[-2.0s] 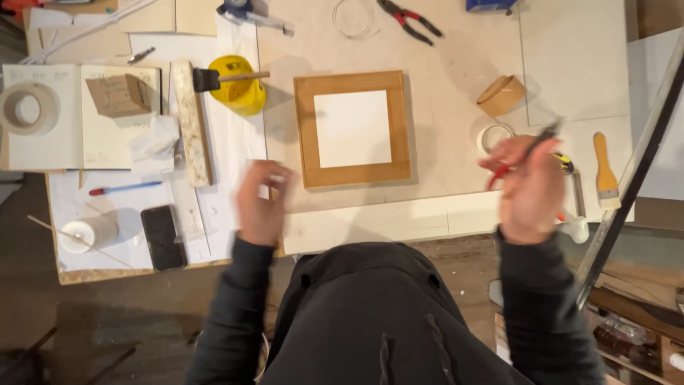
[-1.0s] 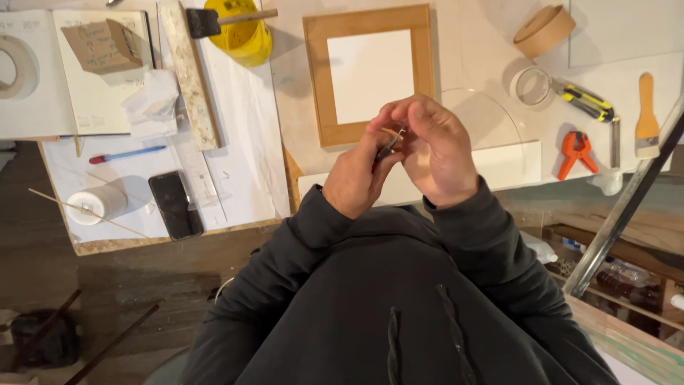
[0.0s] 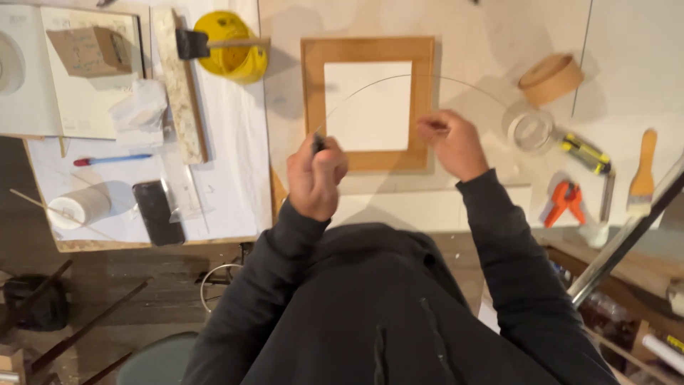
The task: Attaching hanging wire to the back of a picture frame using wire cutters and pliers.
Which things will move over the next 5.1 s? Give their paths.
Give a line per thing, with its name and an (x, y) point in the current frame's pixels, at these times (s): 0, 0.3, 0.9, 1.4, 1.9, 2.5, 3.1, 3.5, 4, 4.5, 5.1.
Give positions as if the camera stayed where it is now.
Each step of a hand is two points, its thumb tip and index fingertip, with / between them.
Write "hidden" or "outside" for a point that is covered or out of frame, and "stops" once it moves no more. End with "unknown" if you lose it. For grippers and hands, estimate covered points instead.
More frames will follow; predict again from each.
small red-handled round-nose pliers: (317, 145) (321, 142) (325, 165) (329, 250) (322, 267) (335, 286) (347, 279) (351, 278) (367, 292) (367, 296) (372, 297)
red-and-black handled cutting pliers: hidden outside (508, 86) (393, 305) (382, 378) outside outside outside (387, 337) (399, 384) outside
length of thin hanging wire: (411, 75) (387, 54) (402, 90) (414, 212) (423, 231) (438, 261) (445, 263) (431, 248) (421, 267) (394, 268) (391, 269)
left hand: (325, 148)/(334, 162) (320, 152)/(336, 158) (323, 174)/(333, 181) (336, 262)/(326, 244) (335, 292)/(298, 247) (350, 315)/(314, 271) (361, 307)/(322, 265) (364, 307)/(328, 263) (377, 321)/(343, 276) (362, 290)/(296, 287) (349, 262)/(296, 290)
right hand: (418, 134)/(417, 126) outside (476, 107)/(470, 96) (380, 279)/(369, 288) (380, 305)/(374, 287) (388, 302)/(381, 268) (389, 311)/(388, 280) (392, 307)/(398, 289) (395, 244)/(387, 237) (401, 290)/(402, 268) (402, 294)/(407, 281)

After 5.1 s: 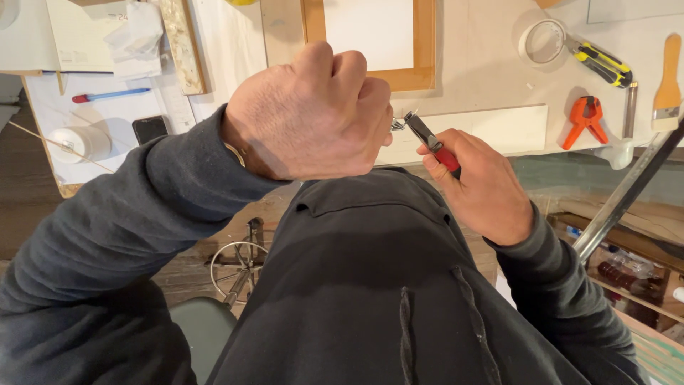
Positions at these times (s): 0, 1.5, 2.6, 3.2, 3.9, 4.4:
small red-handled round-nose pliers: (395, 125) (390, 134) (391, 154) (380, 125) stops
red-and-black handled cutting pliers: (436, 148) (429, 154) (411, 129) (424, 142) (425, 136) (424, 136)
length of thin hanging wire: (413, 111) hidden (447, 140) (425, 103) (436, 50) (441, 50)
left hand: (369, 94)/(315, 113) (382, 120)/(315, 120) (405, 182)/(386, 155) (393, 141)/(313, 117) (394, 124)/(323, 101) (390, 126)/(326, 104)
right hand: (424, 158)/(428, 150) (417, 164)/(439, 165) (372, 141)/(393, 112) (408, 152)/(412, 142) (407, 148)/(408, 143) (403, 145)/(402, 140)

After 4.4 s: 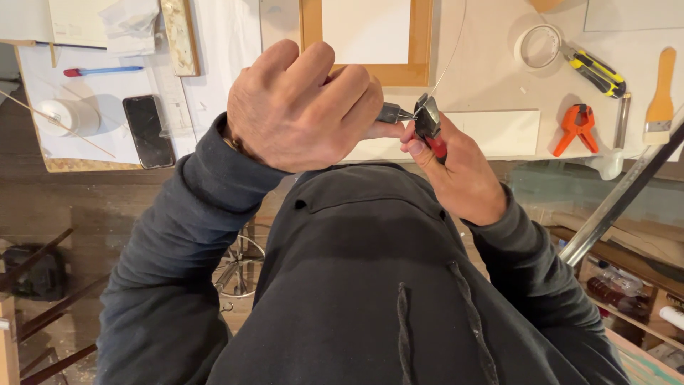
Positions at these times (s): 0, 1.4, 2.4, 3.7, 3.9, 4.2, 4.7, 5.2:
small red-handled round-nose pliers: (389, 113) (379, 111) (368, 134) (398, 125) (398, 122) (398, 114) (406, 107) (403, 95)
red-and-black handled cutting pliers: (432, 133) (425, 134) (422, 148) (445, 115) (445, 114) (453, 104) (462, 101) (469, 112)
length of thin hanging wire: (456, 45) (440, 47) (454, 55) (433, 49) (432, 48) (435, 41) (451, 33) (457, 30)
left hand: (403, 117)/(340, 91) (393, 113)/(333, 80) (387, 162)/(352, 114) (418, 138)/(371, 109) (419, 135)/(365, 109) (413, 124)/(359, 104) (423, 120)/(367, 97) (413, 105)/(362, 66)
right hand: (410, 141)/(409, 136) (404, 150)/(402, 148) (395, 162)/(394, 149) (421, 127)/(451, 64) (429, 119)/(450, 59) (460, 107)/(461, 56) (461, 102)/(462, 65) (449, 126)/(437, 103)

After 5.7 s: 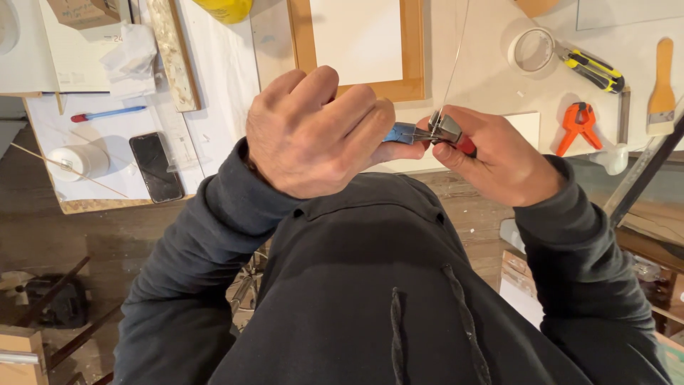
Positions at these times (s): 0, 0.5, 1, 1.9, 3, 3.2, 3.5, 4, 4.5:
small red-handled round-nose pliers: (400, 133) (399, 132) (405, 135) (400, 132) (454, 120) (453, 115) (430, 98) hidden hidden
red-and-black handled cutting pliers: (455, 136) (450, 138) (448, 141) (495, 137) (485, 116) (482, 109) stops
length of thin hanging wire: (458, 51) (448, 51) (467, 51) (462, 55) (472, 118) (472, 114) (469, 71) (490, 68) (499, 70)
left hand: (422, 149)/(364, 113) (415, 153)/(360, 120) (417, 153)/(373, 111) (420, 151)/(362, 128) (462, 136)/(439, 146) (459, 133)/(438, 144) (450, 119)/(421, 114) (447, 113)/(436, 107) (453, 119)/(438, 114)
right hand: (430, 147)/(422, 131) (425, 152)/(420, 140) (415, 156)/(417, 149) (486, 145)/(499, 126) (465, 101)/(475, 101) (467, 94)/(474, 97) (491, 72)/(496, 63) (378, 156)/(358, 122) (365, 160)/(344, 146)

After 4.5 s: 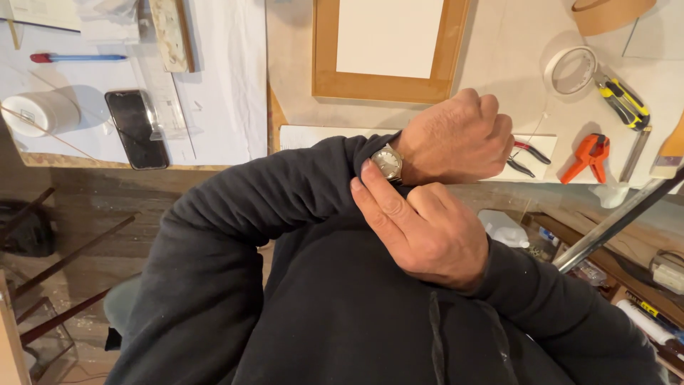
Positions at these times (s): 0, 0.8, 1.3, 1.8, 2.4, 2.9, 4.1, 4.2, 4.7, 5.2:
small red-handled round-nose pliers: hidden (421, 147) (292, 102) (223, 93) stops
length of thin hanging wire: (545, 102) (460, 141) (468, 102) (340, 83) (314, 70) (317, 69) (385, 66) stops
left hand: (479, 143)/(465, 137) (440, 170)/(427, 166) (281, 107)/(287, 102) (262, 79)/(261, 71) (293, 70)/(299, 67) (312, 67)/(308, 65) stops
right hand: (383, 200)/(362, 181) (464, 163)/(468, 137) (476, 101)/(481, 101) (347, 82)/(351, 79) (323, 69)/(329, 68) (322, 67)/(328, 66) (453, 77)/(457, 79) stops

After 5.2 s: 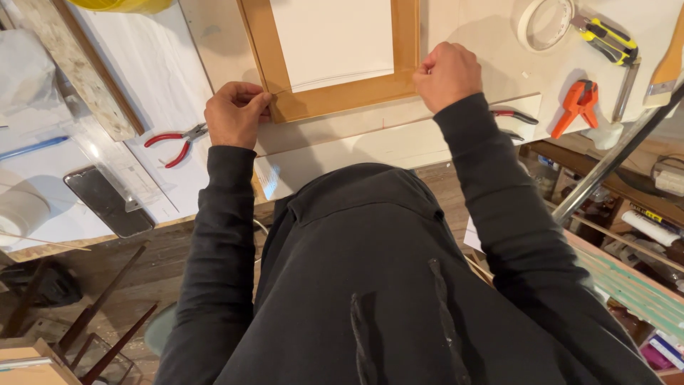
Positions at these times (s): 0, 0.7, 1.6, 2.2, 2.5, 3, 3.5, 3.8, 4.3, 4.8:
small red-handled round-nose pliers: (182, 140) (182, 140) (240, 134) (450, 139) (438, 141) (452, 215) (447, 211) (447, 208) (446, 198) (442, 209)
length of thin hanging wire: (342, 76) (272, 136) (172, 157) (289, 169) (141, 339) (229, 340) (225, 331) (221, 318) (465, 228) (445, 231)
left hand: (267, 94)/(261, 93) (246, 139)/(269, 138) (171, 192)/(191, 190) (241, 210)/(253, 210) (364, 242)/(365, 254) (431, 291)/(459, 306) (435, 283)/(455, 304) (430, 278)/(453, 297) (446, 270)/(441, 269) (439, 277)/(453, 277)
right hand: (424, 68)/(432, 70) (272, 108)/(280, 104) (238, 151)/(236, 145) (454, 132)/(440, 134) (440, 164)/(420, 157) (446, 262)/(431, 246) (438, 260)/(431, 242) (440, 253)/(438, 241) (442, 239)/(446, 225) (439, 257)/(436, 241)

